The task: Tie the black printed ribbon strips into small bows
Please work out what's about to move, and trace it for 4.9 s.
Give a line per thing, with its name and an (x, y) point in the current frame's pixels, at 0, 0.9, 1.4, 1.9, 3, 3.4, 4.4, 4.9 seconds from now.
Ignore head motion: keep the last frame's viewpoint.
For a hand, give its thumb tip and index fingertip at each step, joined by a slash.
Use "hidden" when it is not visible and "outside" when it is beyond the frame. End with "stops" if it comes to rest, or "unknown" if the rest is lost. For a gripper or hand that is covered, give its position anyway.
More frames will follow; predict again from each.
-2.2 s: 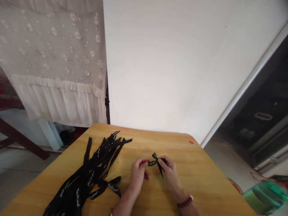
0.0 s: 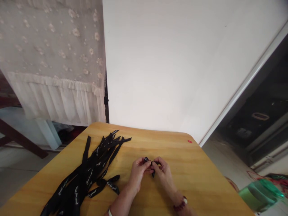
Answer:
black printed ribbon bow: (151, 163) (150, 166) (154, 166) (151, 163) (151, 162) (150, 160) (157, 144) (153, 144)
left hand: (151, 162)/(150, 162) (148, 157)/(149, 163) (153, 164)/(150, 165) (151, 162)/(148, 164) (153, 165)/(152, 164) (149, 161)/(148, 163) (157, 174)/(159, 175) (157, 173)/(160, 177)
right hand: (153, 163)/(154, 166) (154, 161)/(156, 169) (159, 157)/(158, 164) (152, 163)/(152, 164) (153, 163)/(154, 164) (152, 165)/(152, 161) (160, 143)/(159, 144) (153, 151)/(155, 142)

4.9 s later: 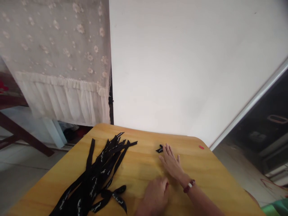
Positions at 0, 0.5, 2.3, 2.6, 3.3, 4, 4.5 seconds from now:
black printed ribbon bow: (161, 149) (163, 146) (164, 141) stops
black printed ribbon strip: hidden hidden (122, 179) (166, 175) (161, 175) (157, 167) (157, 164)
right hand: (161, 157)/(163, 147) (159, 153)/(161, 145) (127, 173)/(127, 174) (170, 160)/(172, 165) (166, 173)/(164, 176) (173, 166)/(165, 170) (173, 166)/(166, 164)

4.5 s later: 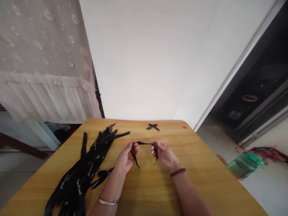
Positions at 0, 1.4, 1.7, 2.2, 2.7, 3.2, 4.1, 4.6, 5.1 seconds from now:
black printed ribbon strip: (144, 143) (147, 141) (148, 141) (146, 141) (145, 145) (144, 148) (146, 151) stops
left hand: (133, 143)/(134, 142) (138, 146)/(138, 142) (138, 145)/(138, 142) (138, 144)/(137, 142) (136, 144)/(134, 143) (137, 145)/(137, 143) (140, 147)/(141, 145) (141, 147)/(142, 145) (142, 149)/(143, 147)
right hand: (157, 143)/(152, 142) (159, 144)/(156, 137) (159, 143)/(157, 138) (155, 141)/(157, 140) (153, 142)/(156, 141) (152, 144)/(154, 142) (151, 146)/(151, 145) stops

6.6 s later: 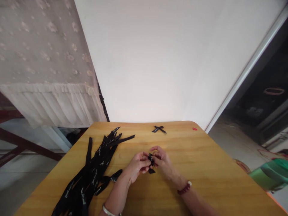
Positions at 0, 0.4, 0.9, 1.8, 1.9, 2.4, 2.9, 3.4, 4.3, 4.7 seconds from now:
left hand: (152, 162)/(149, 157) (149, 164)/(150, 161) (150, 158)/(149, 157) (151, 162)/(150, 158) (151, 161)/(150, 158) (155, 161)/(155, 159) (152, 160)/(153, 160) (153, 161)/(153, 160) (151, 160)/(150, 162) (153, 162)/(150, 163)
right hand: (150, 157)/(152, 152) (150, 166)/(147, 156) (151, 159)/(151, 160) (150, 158)/(151, 161) (151, 157)/(152, 160) (152, 156)/(153, 159) (153, 157)/(151, 159) (153, 158)/(151, 159) (154, 156)/(155, 157) (153, 160)/(154, 161)

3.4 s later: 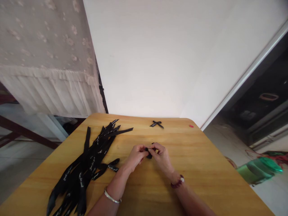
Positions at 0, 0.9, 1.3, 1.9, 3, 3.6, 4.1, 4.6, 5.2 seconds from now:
left hand: (150, 152)/(150, 152) (148, 151)/(148, 153) (150, 153)/(147, 154) (148, 152)/(149, 152) (146, 151)/(150, 149) (148, 151)/(151, 154) (150, 151)/(149, 151) (148, 150)/(148, 150) (146, 147)/(143, 148)
right hand: (150, 149)/(148, 150) (152, 147)/(152, 148) (150, 151)/(151, 152) (150, 150)/(151, 152) (149, 151)/(145, 155) (149, 153)/(146, 158) (150, 150)/(149, 152) (151, 150)/(150, 151) (151, 152)/(150, 154)

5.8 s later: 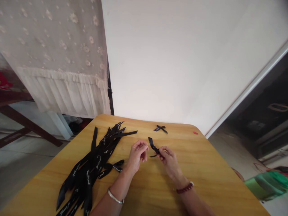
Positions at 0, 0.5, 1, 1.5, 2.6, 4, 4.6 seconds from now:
left hand: (147, 145)/(147, 146) (153, 152)/(153, 150) (150, 148)/(149, 141) (155, 152)/(155, 152) (149, 147)/(148, 144) (153, 149)/(152, 150) (155, 154)/(152, 152)
right hand: (160, 148)/(161, 151) (160, 146)/(158, 150) (158, 149)/(157, 151) (156, 148)/(157, 155) (155, 153)/(154, 147) (155, 151)/(156, 153) (158, 148)/(156, 152)

